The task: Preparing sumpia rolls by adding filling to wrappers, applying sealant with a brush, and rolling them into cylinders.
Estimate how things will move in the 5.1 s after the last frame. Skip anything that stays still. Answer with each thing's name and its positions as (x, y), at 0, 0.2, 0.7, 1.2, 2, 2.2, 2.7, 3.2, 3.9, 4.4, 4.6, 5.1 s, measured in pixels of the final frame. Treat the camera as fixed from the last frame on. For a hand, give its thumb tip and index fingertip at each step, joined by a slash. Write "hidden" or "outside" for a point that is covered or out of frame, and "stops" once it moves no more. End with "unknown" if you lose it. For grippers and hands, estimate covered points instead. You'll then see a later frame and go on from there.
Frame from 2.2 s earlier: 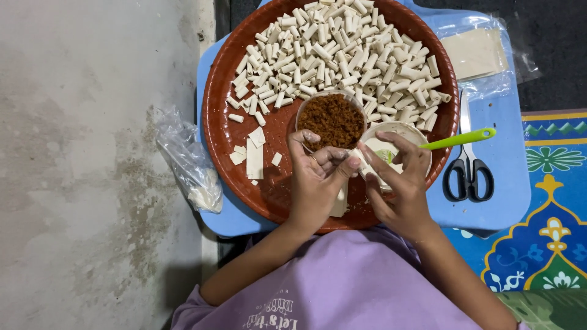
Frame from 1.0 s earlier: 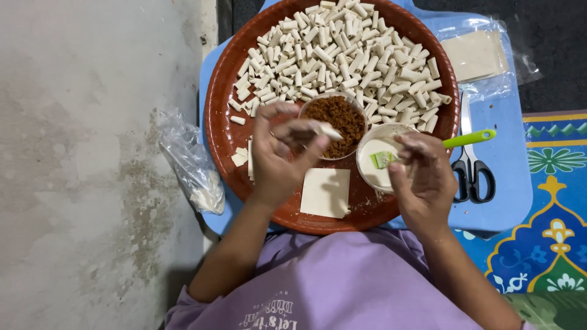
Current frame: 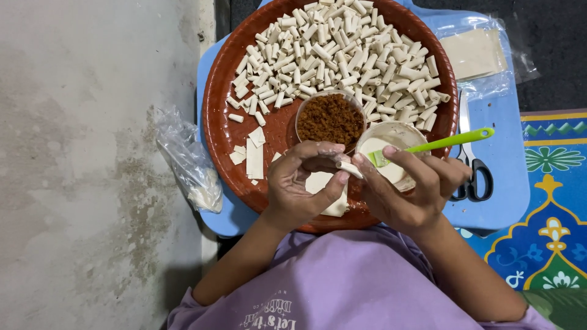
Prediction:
black-handled scissors: (467, 154) (467, 154) (467, 154) (467, 154) (467, 154) (467, 154) (467, 154) (467, 154) (453, 150) (452, 158) (458, 164) (525, 202)
cream wrapper sheet: (326, 191) (326, 191) (326, 191) (326, 191) (326, 191) (326, 191) (326, 191) (326, 191) (327, 197) (319, 201) (315, 194) (296, 181)
left hand: (347, 175)/(337, 148) (344, 174)/(335, 149) (340, 185)/(323, 160) (343, 177)/(332, 181) (292, 164)/(291, 156) (317, 197)/(315, 165) (313, 197)/(312, 160) (309, 186)/(315, 164) (328, 183)/(341, 176) (324, 185)/(337, 175) (314, 181)/(317, 173) (296, 167)/(299, 152)
right hand: (364, 171)/(359, 167) (373, 161)/(367, 174) (385, 168)/(360, 176) (409, 164)/(388, 177) (435, 138)/(424, 134) (431, 139)/(420, 129) (451, 138)/(443, 125) (511, 152)/(535, 128) (445, 176)/(479, 146) (459, 183)/(493, 149) (472, 186)/(498, 155) (514, 234)/(501, 183)

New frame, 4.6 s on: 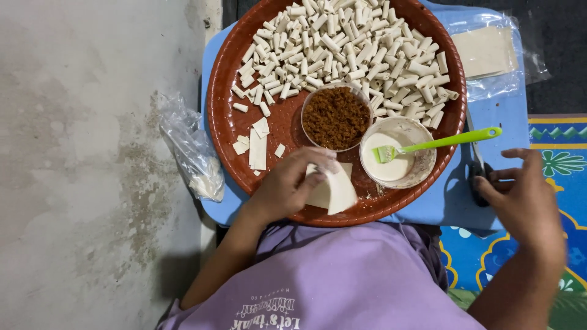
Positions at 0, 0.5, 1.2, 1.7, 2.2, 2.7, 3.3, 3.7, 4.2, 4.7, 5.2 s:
black-handled scissors: (477, 163) (545, 206) (440, 200) (432, 193) (420, 191) (433, 193) (452, 190) (447, 189) (425, 196) (421, 192) (411, 191)
cream wrapper sheet: (338, 188) (324, 171) (344, 177) (350, 176) (355, 182) (348, 191) (301, 201) (292, 181) (323, 169) (338, 169) (351, 179)
narrow wrapper strip: hidden hidden hidden hidden hidden (360, 160) hidden hidden hidden hidden (286, 177)
left hand: (325, 176)/(329, 168) (307, 160)/(311, 145) (334, 180)/(334, 154) (340, 181)/(342, 153) (348, 185)/(354, 157) (341, 189)/(340, 152) (307, 201)/(313, 162) (297, 184)/(285, 152) (326, 177)/(324, 151) (342, 179)/(340, 149) (355, 186)/(355, 157)
right hand: (482, 187)/(511, 156) (524, 237)/(512, 184) (481, 246)/(432, 193) (474, 236)/(434, 192) (454, 233)/(431, 196) (460, 228)/(431, 187) (469, 230)/(443, 192) (463, 224)/(439, 182) (457, 236)/(423, 189) (450, 233)/(425, 188) (434, 224)/(404, 187)

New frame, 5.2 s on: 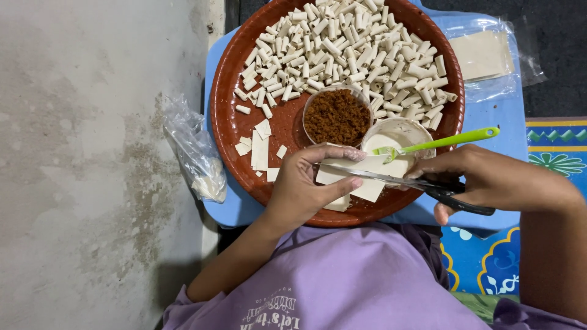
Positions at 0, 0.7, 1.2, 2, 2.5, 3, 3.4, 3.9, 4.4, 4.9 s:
black-handled scissors: (413, 183) (443, 179) (438, 182) (438, 183) (439, 181) (434, 186) (433, 185) (414, 185) (431, 186) (423, 186)
cream wrapper sheet: (353, 178) (293, 185) (293, 185) hidden hidden hidden hidden hidden hidden hidden
cream wrapper sheet: (338, 204) (338, 204) (342, 195) (339, 196) (337, 172) (350, 172) (346, 172) (350, 183) (299, 187) (319, 164)
narrow wrapper strip: hidden hidden hidden hidden hidden hidden hidden (360, 161) (314, 167) (314, 167)
left hand: (357, 185)/(357, 157) (285, 167)/(283, 142) (331, 179)/(347, 167) (336, 180)/(346, 175) (324, 158)/(322, 155) (342, 180)/(339, 146) (342, 179)/(343, 148) (349, 185)/(352, 154) (299, 191)/(290, 158) (322, 175)/(316, 149)
right hand: (435, 225)/(405, 188) (462, 219)/(435, 180) (450, 220)/(434, 186) (451, 226)/(431, 189) (455, 227)/(432, 185) (460, 243)/(432, 192) (459, 226)/(431, 187) (442, 227)/(422, 197) (452, 234)/(431, 196) (449, 240)/(427, 195)

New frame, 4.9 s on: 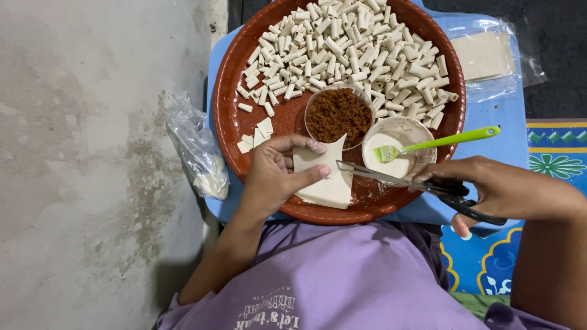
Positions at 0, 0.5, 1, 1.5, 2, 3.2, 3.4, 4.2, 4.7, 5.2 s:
black-handled scissors: (424, 186) (434, 182) (427, 182) (413, 186) hidden (481, 161) stops
cream wrapper sheet: (319, 161) (335, 158) (340, 168) (353, 179) (295, 188) hidden hidden hidden hidden hidden
narrow wrapper strip: (316, 166) (316, 166) (316, 166) (316, 166) (316, 166) (295, 132) (304, 133) (321, 120) (335, 119) (342, 118)
left hand: (323, 174)/(318, 149) (326, 173)/(326, 151) (339, 184)/(342, 163) (351, 191)/(356, 168) (295, 193)/(299, 157) (290, 150)/(290, 131) (297, 151)/(298, 129) (315, 141)/(315, 116) (323, 141)/(327, 119) (342, 139)/(335, 117)
right hand: (450, 240)/(428, 196) (472, 243)/(431, 187) (458, 234)/(426, 190) (441, 229)/(412, 195) unknown

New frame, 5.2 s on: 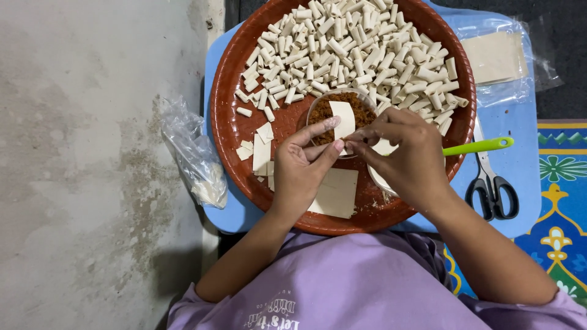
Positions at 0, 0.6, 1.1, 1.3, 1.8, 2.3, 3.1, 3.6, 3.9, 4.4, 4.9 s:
green silicone brush: (455, 150) (455, 150) (455, 150) (455, 150) (455, 150) (455, 150) (455, 150) (455, 150) (455, 150) (450, 150) (443, 163)
narrow wrapper strip: (343, 123) (347, 122) (356, 122) (352, 123) (352, 118) (357, 121) (357, 120) (362, 122) (361, 130) (340, 128) (349, 135)
left hand: (343, 146)/(336, 122) (337, 142)/(333, 120) (355, 150)/(347, 133) (346, 143)/(339, 129) (341, 139)/(338, 125) (348, 141)/(341, 133) (349, 138)/(321, 114) (351, 138)/(311, 101) (351, 135)/(314, 99) (331, 136)/(300, 105) (342, 144)/(323, 117)
right hand: (355, 143)/(356, 139) (361, 141)/(360, 142) (356, 152)/(364, 146) (362, 143)/(363, 141) (359, 136)/(359, 133) (358, 139)/(364, 134) (355, 135)/(359, 134) (352, 143)/(345, 121) (349, 145)/(361, 108) (474, 147)/(488, 132) (438, 163)/(438, 161)

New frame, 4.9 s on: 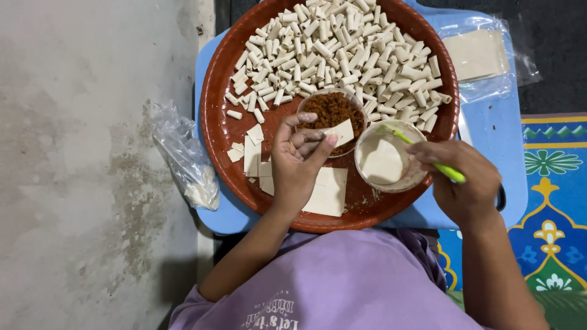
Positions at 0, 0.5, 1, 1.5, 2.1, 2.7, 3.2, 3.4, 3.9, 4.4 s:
green silicone brush: (428, 158) (462, 140) (460, 144) (446, 148) (456, 148) stops
narrow wrapper strip: (338, 134) (351, 141) (370, 149) (370, 144) (367, 146) (370, 149) (369, 152) (370, 155) (375, 160) (371, 155)
left hand: (331, 142)/(312, 117) (344, 149)/(323, 120) (360, 156)/(341, 122) (356, 154)/(340, 128) (363, 154)/(337, 130) (364, 158)/(328, 129) (366, 157)/(327, 119) (365, 158)/(326, 118) (371, 164)/(330, 116) (370, 160)/(335, 115)
right hand: (427, 159)/(426, 157) (493, 138)/(507, 141) (516, 131)/(513, 140) (444, 136)/(478, 137) (378, 151)/(378, 154) (367, 161)/(374, 146) (365, 160)/(372, 148) (373, 162)/(376, 150) (382, 163)/(381, 153) (379, 166)/(379, 155)

